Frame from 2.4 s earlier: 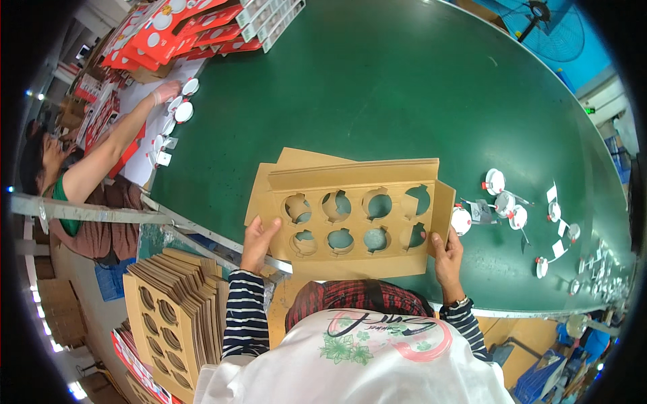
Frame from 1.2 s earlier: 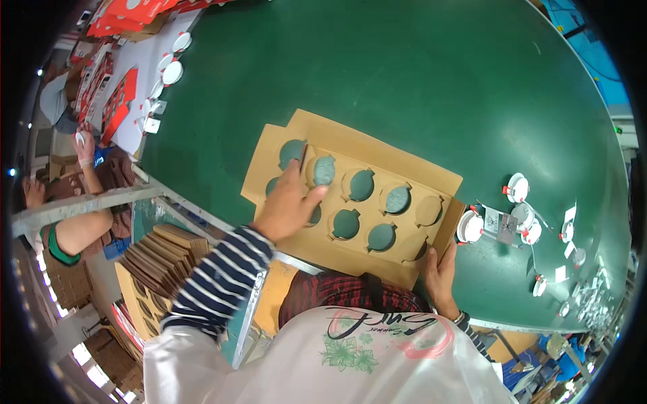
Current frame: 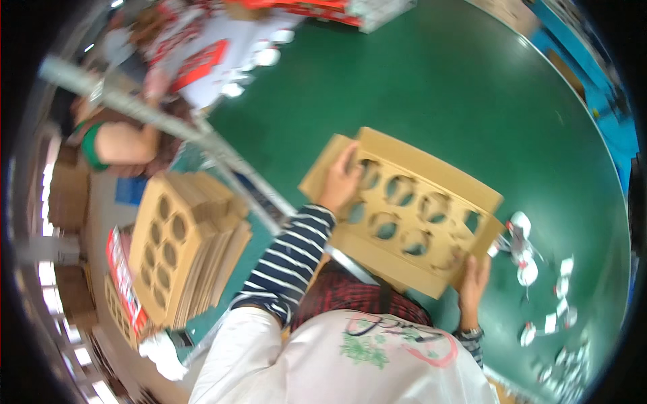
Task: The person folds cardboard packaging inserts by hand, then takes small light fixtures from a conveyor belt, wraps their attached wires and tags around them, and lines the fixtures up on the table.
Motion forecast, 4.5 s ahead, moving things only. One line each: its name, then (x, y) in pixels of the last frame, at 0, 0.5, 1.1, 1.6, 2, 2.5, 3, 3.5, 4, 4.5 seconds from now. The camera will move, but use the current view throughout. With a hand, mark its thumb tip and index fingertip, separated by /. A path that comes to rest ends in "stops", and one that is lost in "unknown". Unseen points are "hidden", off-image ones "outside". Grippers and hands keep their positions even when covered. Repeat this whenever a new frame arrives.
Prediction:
cardboard insert with eight holes: (402, 210) (189, 199) (179, 235) (164, 229) stops
cardboard insert with eight holes: (326, 172) (326, 172) (401, 198) (391, 216) (387, 228) (378, 232) (378, 230) (350, 172) (363, 168) (371, 174)
left hand: (360, 166)/(355, 143) (113, 257)/(104, 239) (127, 270)/(114, 264) (329, 168)/(321, 150) (357, 161)/(347, 148) (401, 183)/(409, 178) (379, 224)/(393, 193) (328, 230)/(342, 209) (349, 214)/(355, 203) (369, 189)/(371, 170)
right hand: (472, 256)/(478, 243) (328, 257)/(315, 199) (386, 266)/(394, 239) (441, 204)/(457, 191) (438, 199)/(446, 196) (423, 211)/(431, 204) (409, 225)/(421, 204) (411, 166)/(410, 152) (367, 228)/(374, 224) (372, 203)/(383, 188)

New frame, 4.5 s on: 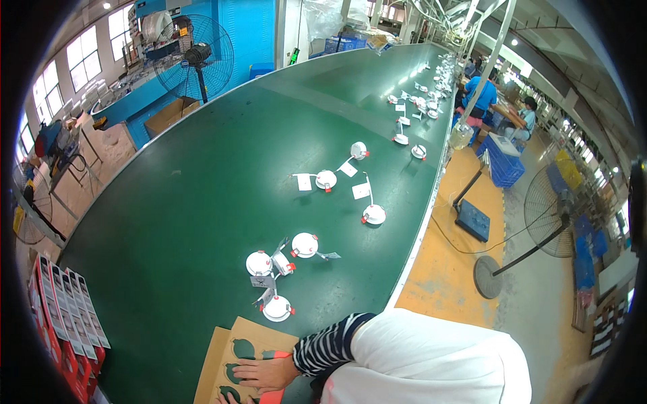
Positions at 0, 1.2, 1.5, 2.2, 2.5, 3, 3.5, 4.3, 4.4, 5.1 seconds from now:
cardboard insert with eight holes: (243, 372) (253, 388) (255, 389) (250, 400) (252, 396) (254, 397) (248, 395) (276, 390) (279, 389) (271, 384)
left hand: (250, 396)/(233, 391) (302, 390)/(292, 387) outside outside outside outside outside outside outside (246, 400)/outside
right hand: (262, 393)/(248, 384) (272, 349)/(279, 341) (274, 362)/(282, 351) (271, 365)/(268, 357) (266, 364)/(268, 355) (268, 363)/(269, 355) (256, 349)/(236, 332) (268, 335)/(256, 325) (272, 337)/(257, 326) (263, 365)/(247, 333)

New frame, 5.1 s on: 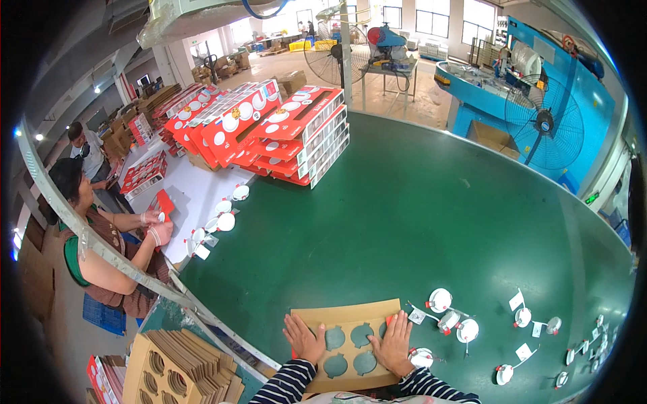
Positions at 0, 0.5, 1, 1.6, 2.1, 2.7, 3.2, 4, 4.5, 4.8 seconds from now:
cardboard insert with eight holes: (348, 346) (350, 348) (333, 333) outside outside stops
round white light fixture: (422, 359) (422, 359) (422, 359) (422, 359) (422, 359) (422, 359) (422, 359) (422, 359) (452, 356) (478, 368)
left hand: (321, 327)/(289, 315) (324, 344)/(296, 330) (256, 381)/(240, 365) outside unknown
right hand: (368, 337)/(396, 316) (367, 335)/(389, 311) (389, 331)/(389, 304) (355, 378)/(348, 361) (382, 398)/(377, 393) outside outside (370, 395)/(366, 385) (426, 368)/(435, 358) (449, 369)/(456, 363)

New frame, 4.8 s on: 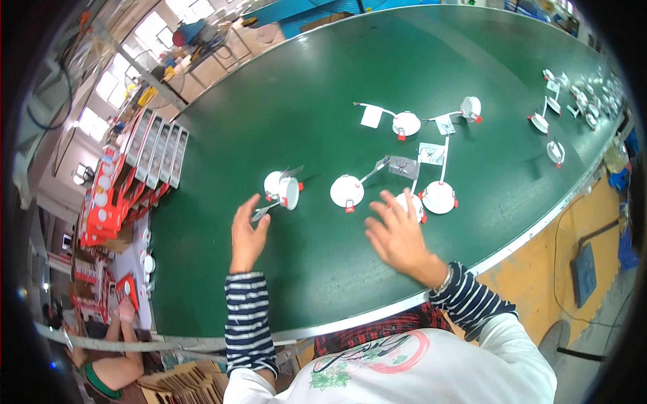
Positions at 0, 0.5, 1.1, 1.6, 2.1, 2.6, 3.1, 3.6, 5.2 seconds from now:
round white light fixture: (275, 185) (320, 209) (273, 225) (312, 246) (317, 233) (316, 228) (317, 239) (306, 277) (227, 272)
round white light fixture: (289, 192) (336, 218) (341, 188) (346, 163) stops
left hand: (267, 217)/(257, 195) (318, 218)/(316, 194) (261, 222)/(273, 212) (323, 259)/(320, 238) (325, 239)/(316, 226) (321, 234)/(308, 221) (313, 239)/(313, 220) (294, 286)/(303, 270) (283, 300)/(273, 293)
right hand: (370, 233)/(371, 221) (336, 233)/(346, 204) (353, 215)/(355, 206) (342, 193)/(327, 181) (334, 209)/(342, 206) (339, 216)/(339, 214) (340, 210)/(346, 212) (300, 244)/(299, 247) unknown

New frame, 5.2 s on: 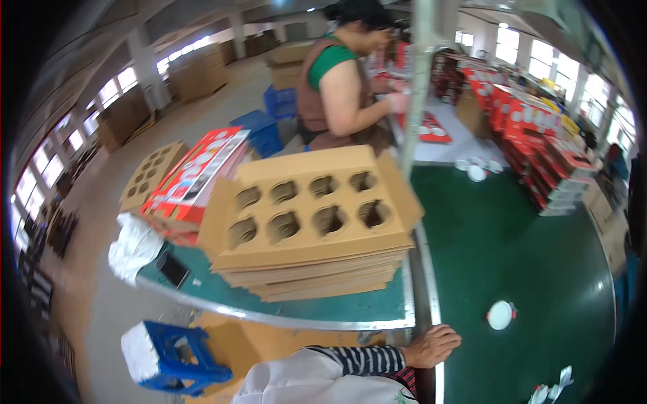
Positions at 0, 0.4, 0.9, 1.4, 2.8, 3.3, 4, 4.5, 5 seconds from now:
round white light fixture: outside outside outside outside outside (502, 360) (505, 311) stops
left hand: (447, 352)/(458, 343) (451, 351)/(462, 344) outside (479, 401)/(502, 394) (490, 399)/outside (504, 356)/(511, 342) outside outside outside

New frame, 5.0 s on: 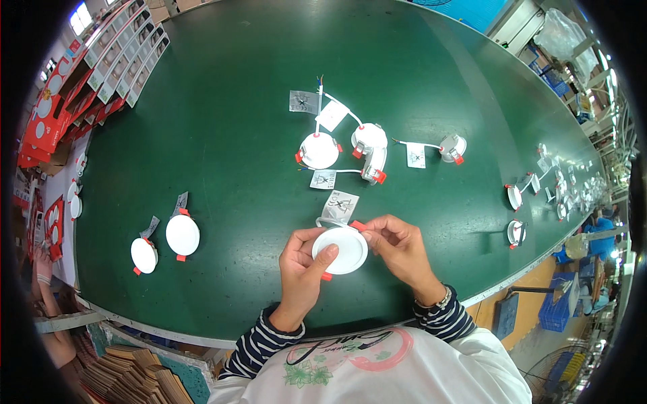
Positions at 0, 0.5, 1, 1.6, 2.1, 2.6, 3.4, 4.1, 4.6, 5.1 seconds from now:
round white light fixture: (374, 164) (374, 164) (382, 157) (336, 256) (345, 250) (342, 244) (342, 241) (353, 254) (262, 216) (235, 211)
round white light fixture: (340, 250) (342, 276) (208, 227) stops
left hand: (333, 246)/(322, 231) (330, 262)/(348, 249) (228, 221)/(202, 208) (348, 261)/(344, 228) (354, 261)/(350, 229) (342, 252)/(340, 230) (336, 240)/(319, 230) (335, 243)/(345, 230) (254, 212)/(242, 203) (271, 222)/(261, 201)
right hand: (365, 230)/(363, 227) (358, 267)/(358, 267) (353, 178)/(344, 162) (350, 227)/(347, 222) (354, 215)/(350, 210) (391, 193)/(385, 180) (366, 223)/(362, 221) (368, 233)/(367, 236) (356, 134)/(355, 132) (332, 112)/(327, 115)

